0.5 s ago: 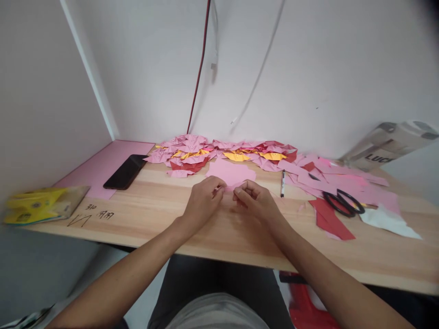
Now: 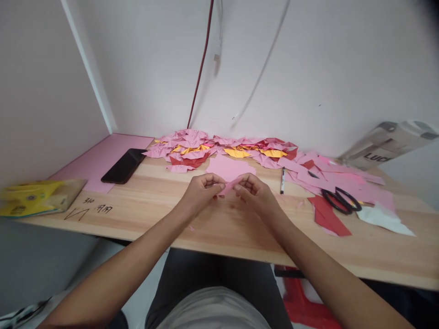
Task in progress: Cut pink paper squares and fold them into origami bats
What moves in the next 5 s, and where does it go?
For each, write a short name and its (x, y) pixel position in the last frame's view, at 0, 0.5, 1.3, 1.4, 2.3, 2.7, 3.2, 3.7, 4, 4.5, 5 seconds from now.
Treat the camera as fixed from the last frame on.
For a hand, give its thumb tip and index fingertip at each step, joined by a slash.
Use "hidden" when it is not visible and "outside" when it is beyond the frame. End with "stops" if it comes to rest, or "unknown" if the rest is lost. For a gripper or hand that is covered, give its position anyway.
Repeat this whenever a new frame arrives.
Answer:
small folded pink origami paper: (230, 187) (231, 189) (227, 193) (226, 194) (228, 193) (228, 192) (223, 198) (224, 199) (224, 200) (228, 194) (229, 193)
left hand: (227, 186)/(226, 186) (225, 192)/(228, 190) (224, 192)/(224, 194) stops
right hand: (235, 186)/(237, 185) (234, 188)/(239, 191) (232, 191)/(227, 189) (232, 191)/(226, 187) (236, 193)/(232, 191) (232, 191)/(228, 188) (233, 193)/(223, 187) (234, 196)/(228, 195) (235, 197)/(228, 200) (232, 191)/(234, 195) (234, 190)/(232, 195)

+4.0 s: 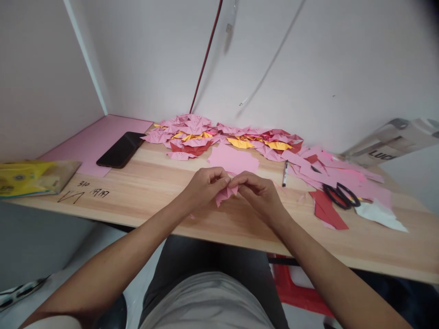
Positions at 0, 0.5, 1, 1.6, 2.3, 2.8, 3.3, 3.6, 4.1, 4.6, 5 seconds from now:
small folded pink origami paper: (228, 189) (232, 183) (233, 182) (231, 176) (231, 174) stops
left hand: (231, 180)/(231, 189) (230, 177)/(230, 185) (230, 179)/(229, 187) (231, 174)/(232, 187) (230, 177)/(234, 187) (231, 177)/(236, 185) (231, 179)/(236, 183) (231, 182)/(232, 180) (226, 181)/(226, 176) (224, 182)/(227, 178) (229, 182)/(228, 187)
right hand: (239, 187)/(231, 189) (235, 180)/(238, 185) (238, 180)/(235, 184) (241, 182)/(237, 183) (238, 182)/(234, 184) (236, 183)/(232, 183) (237, 180)/(237, 183) (237, 180)/(237, 182) (234, 178)/(234, 180) (233, 179)/(236, 183) (235, 180)/(237, 183)

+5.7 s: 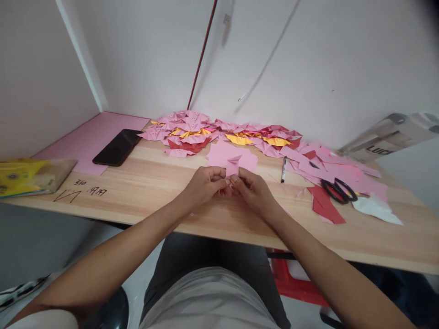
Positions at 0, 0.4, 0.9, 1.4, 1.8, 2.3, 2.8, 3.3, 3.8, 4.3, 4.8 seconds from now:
left hand: (232, 182)/(231, 186) (231, 182)/(228, 188) (229, 185)/(227, 192) (230, 185)/(224, 193) (228, 182)/(222, 188) (226, 183)/(224, 192) (228, 186)/(224, 196) (228, 183)/(223, 193) (224, 178)/(223, 186) (229, 181)/(230, 188) (232, 184)/(232, 191)
right hand: (233, 178)/(237, 188) (230, 180)/(232, 188) (232, 182)/(234, 193) (232, 184)/(233, 191) (231, 184)/(234, 190) (231, 184)/(235, 190) (233, 185)/(233, 187) (230, 185)/(232, 190) (235, 181)/(232, 175) (233, 178)/(235, 181) (233, 179)/(236, 183)

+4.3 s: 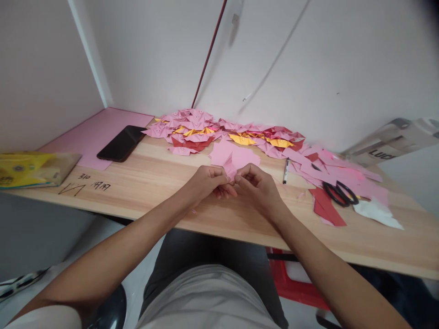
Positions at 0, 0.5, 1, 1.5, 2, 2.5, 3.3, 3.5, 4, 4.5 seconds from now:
left hand: (232, 180)/(233, 187) (235, 183)/(235, 189) (232, 182)/(233, 191) (237, 184)/(236, 193) (233, 182)/(234, 190) (233, 185)/(231, 192) (231, 187)/(227, 195) (231, 188)/(230, 196) (229, 183)/(228, 192) (229, 182)/(226, 192)
right hand: (236, 177)/(238, 180) (236, 178)/(239, 182) (235, 178)/(239, 182) (236, 177)/(240, 182) (235, 175)/(240, 176) (236, 177)/(239, 187) (232, 184)/(232, 191) (234, 183)/(234, 191) (233, 183)/(233, 187) (232, 184)/(234, 187)

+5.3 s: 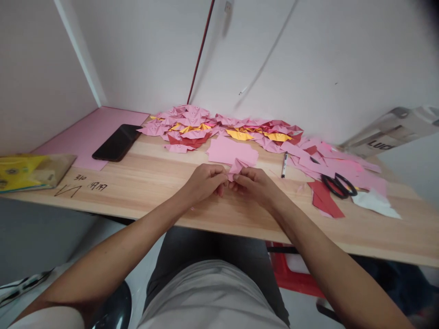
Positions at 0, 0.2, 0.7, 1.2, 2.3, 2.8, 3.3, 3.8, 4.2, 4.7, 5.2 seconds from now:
left hand: (225, 180)/(225, 188) (227, 177)/(226, 186) (225, 174)/(224, 182) (225, 173)/(223, 181) (224, 175)/(219, 183) (225, 175)/(221, 180) (228, 172)/(224, 182) (225, 168)/(224, 180) (228, 173)/(227, 184) stops
right hand: (232, 175)/(232, 185) (232, 175)/(233, 183) (234, 174)/(237, 173) (233, 173)/(234, 175) (235, 175)/(230, 174) (236, 175)/(230, 177) (236, 177)/(229, 178) (236, 168)/(234, 178) (229, 175)/(235, 179) (230, 174)/(235, 179) (231, 176)/(231, 181)

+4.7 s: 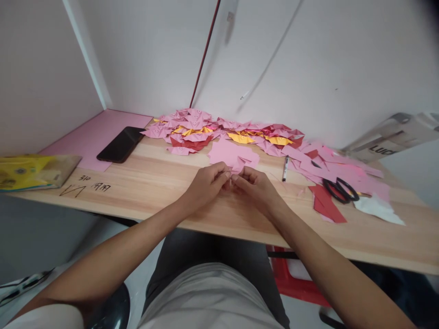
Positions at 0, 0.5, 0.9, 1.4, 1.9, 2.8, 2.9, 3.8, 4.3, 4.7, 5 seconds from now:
small folded pink origami paper: (237, 166) (237, 169) (237, 169) (239, 152) (231, 152) (234, 154) (233, 152) (236, 153) (239, 152) (246, 153) (243, 154)
left hand: (230, 175)/(230, 184) (229, 175)/(230, 187) (231, 176)/(230, 188) (236, 157)/(230, 171) (229, 157)/(221, 167) (235, 158)/(227, 170) (234, 158)/(225, 170) (235, 156)/(224, 167) (230, 156)/(229, 160) (235, 155)/(231, 158) (235, 153)/(230, 162)
right hand: (231, 177)/(236, 182) (233, 179)/(232, 183) (234, 177)/(230, 183) (238, 161)/(240, 170) (233, 160)/(235, 168) (236, 161)/(241, 168) (236, 162)/(240, 168) (236, 159)/(235, 167) (240, 149)/(238, 155) (245, 151)/(247, 158) (241, 152)/(244, 159)

